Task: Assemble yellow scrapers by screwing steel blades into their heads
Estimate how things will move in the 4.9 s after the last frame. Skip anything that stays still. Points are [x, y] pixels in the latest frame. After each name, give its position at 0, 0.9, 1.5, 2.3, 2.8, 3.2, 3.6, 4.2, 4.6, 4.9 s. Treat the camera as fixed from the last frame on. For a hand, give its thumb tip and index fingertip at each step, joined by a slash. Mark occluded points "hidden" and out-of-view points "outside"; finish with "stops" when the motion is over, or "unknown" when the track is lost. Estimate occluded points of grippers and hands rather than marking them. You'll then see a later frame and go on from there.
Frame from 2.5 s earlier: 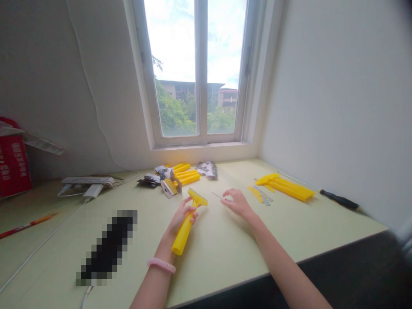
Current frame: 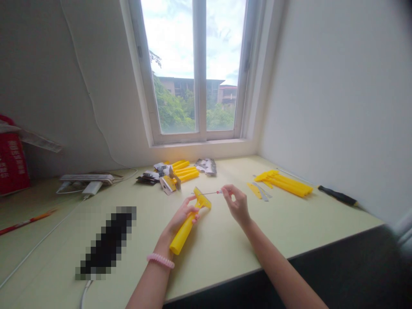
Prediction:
right hand: [224, 191]/[223, 193] [226, 192]/[224, 193] [226, 193]/[225, 194] [224, 192]/[225, 194] [224, 191]/[224, 193] [225, 192]/[224, 193] [226, 192]/[225, 193] [225, 188]/[221, 183] [218, 183]/[219, 187] [224, 185]/[217, 182]

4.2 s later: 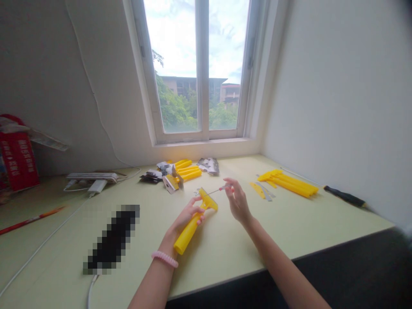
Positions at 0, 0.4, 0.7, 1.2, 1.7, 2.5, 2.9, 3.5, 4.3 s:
yellow scraper: [190, 229] [190, 229] [190, 229] [190, 229] [190, 229] [192, 226] [195, 221] [195, 212] [183, 192]
small clear-handled screwdriver: [221, 189] [218, 188] [218, 188] [219, 188] [221, 188] [243, 182] [236, 203] hidden hidden
black and white cardboard sleeve: hidden hidden hidden hidden hidden [210, 166] [210, 166] [208, 163] [222, 196]
left hand: [204, 210]/[204, 198] [204, 210]/[203, 197] [203, 211]/[203, 198] [203, 211]/[203, 198] [204, 211]/[204, 198] [202, 206]/[199, 193] [201, 199]/[195, 187] [198, 192]/[196, 185] [175, 185]/[178, 178]
right hand: [228, 187]/[224, 183] [221, 182]/[221, 187] [226, 184]/[220, 181] [226, 184]/[222, 185] [228, 183]/[226, 186] [243, 181]/[242, 182] [238, 204]/[239, 206] [213, 168]/[216, 170] [238, 188]/[233, 188]

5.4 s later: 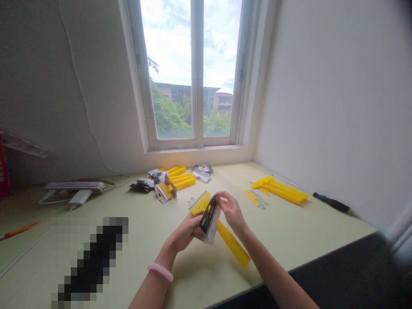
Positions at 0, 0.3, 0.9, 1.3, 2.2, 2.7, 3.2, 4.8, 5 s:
yellow scraper: [227, 236] [234, 238] [230, 232] [221, 228] [185, 187] stops
black and white cardboard sleeve: [210, 219] [210, 226] [205, 219] [202, 221] [168, 193] stops
yellow scraper: [281, 194] [281, 194] [281, 194] [281, 194] [281, 194] [279, 193] [276, 192] [196, 235] [196, 236]
steel blade: [259, 201] [259, 201] [259, 201] [259, 201] [259, 201] [259, 201] [259, 201] [258, 197] [247, 186]
left hand: [209, 217]/[214, 208] [198, 204]/[209, 199] [205, 210]/[212, 206] [204, 212]/[208, 203] [168, 193]/[167, 186] [176, 195]/[169, 187] [180, 194]/[170, 183] [197, 204]/[203, 207] [197, 205]/[204, 207]
right hand: [218, 197]/[214, 197] [219, 196]/[217, 197] [211, 196]/[208, 197] [208, 198]/[204, 195] [267, 197]/[262, 195] [289, 197]/[290, 193] [281, 195]/[282, 198] [266, 201]/[264, 203] [252, 191]/[251, 194]

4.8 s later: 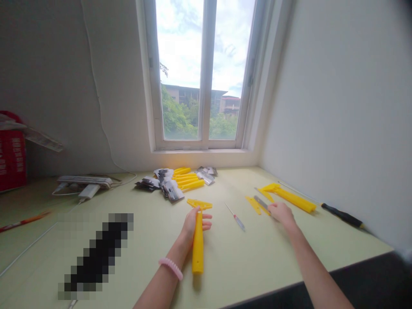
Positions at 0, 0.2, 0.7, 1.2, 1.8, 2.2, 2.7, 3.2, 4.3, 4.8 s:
yellow scraper: [198, 237] [198, 238] [199, 239] [200, 242] [199, 242] [198, 245] stops
steel blade: [262, 203] [251, 192] [220, 190] [220, 191] [218, 192] [221, 193] [224, 196] stops
right hand: [271, 208]/[269, 211] [257, 197]/[255, 200] [217, 196]/[219, 195] [218, 198]/[219, 195] [218, 199]/[217, 195] [220, 195]/[220, 193] [224, 193]/[225, 192] stops

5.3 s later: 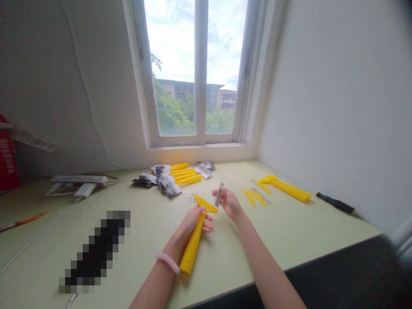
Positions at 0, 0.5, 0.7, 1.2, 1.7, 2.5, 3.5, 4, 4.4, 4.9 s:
yellow scraper: [193, 238] [194, 238] [194, 238] [195, 238] [195, 240] [196, 246] [193, 249] stops
steel blade: [219, 195] [221, 196] [222, 197] [222, 194] [210, 199] [202, 203] stops
left hand: [206, 207]/[208, 207] [206, 205]/[208, 206] [206, 206]/[208, 205] [206, 206]/[207, 207] [207, 208]/[209, 208] [204, 203]/[208, 209] [197, 202]/[201, 215] [203, 203]/[204, 206] [198, 201]/[199, 205] [198, 202]/[198, 206]
right hand: [220, 187]/[218, 190] [220, 188]/[222, 191] [222, 188]/[224, 192] [221, 189]/[223, 188] [211, 200]/[208, 192] [204, 204]/[202, 204] [201, 206]/[202, 211] [203, 204]/[204, 209] [212, 193]/[209, 196] [248, 196]/[250, 197]

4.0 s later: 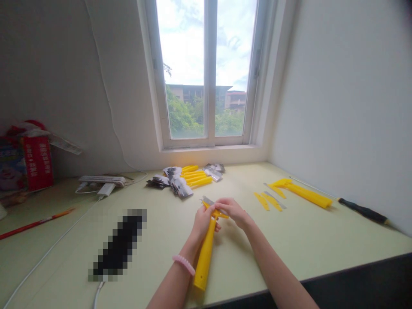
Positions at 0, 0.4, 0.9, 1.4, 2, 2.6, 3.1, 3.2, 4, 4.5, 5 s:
steel blade: [214, 206] [212, 205] [213, 205] [212, 204] hidden hidden [203, 204] [203, 203] [204, 201] [206, 203] [212, 206]
yellow plastic clamp plate: [262, 201] [262, 201] [260, 197] [235, 191] [211, 204] [210, 205] [210, 206] [209, 206] [211, 205] [214, 203] [230, 189]
left hand: [215, 204]/[215, 208] [210, 203]/[211, 207] [210, 203]/[210, 207] [209, 204]/[209, 207] [207, 202]/[209, 206] [204, 199]/[211, 207] [199, 202]/[202, 204] stops
right hand: [215, 205]/[216, 211] [224, 195]/[220, 198] [261, 200]/[262, 200] [236, 188]/[234, 175] [217, 203]/[217, 205] [214, 206]/[211, 209] [214, 208]/[212, 212] [214, 208]/[212, 212] [215, 207]/[212, 206] [220, 201]/[217, 202] [227, 197]/[224, 194]

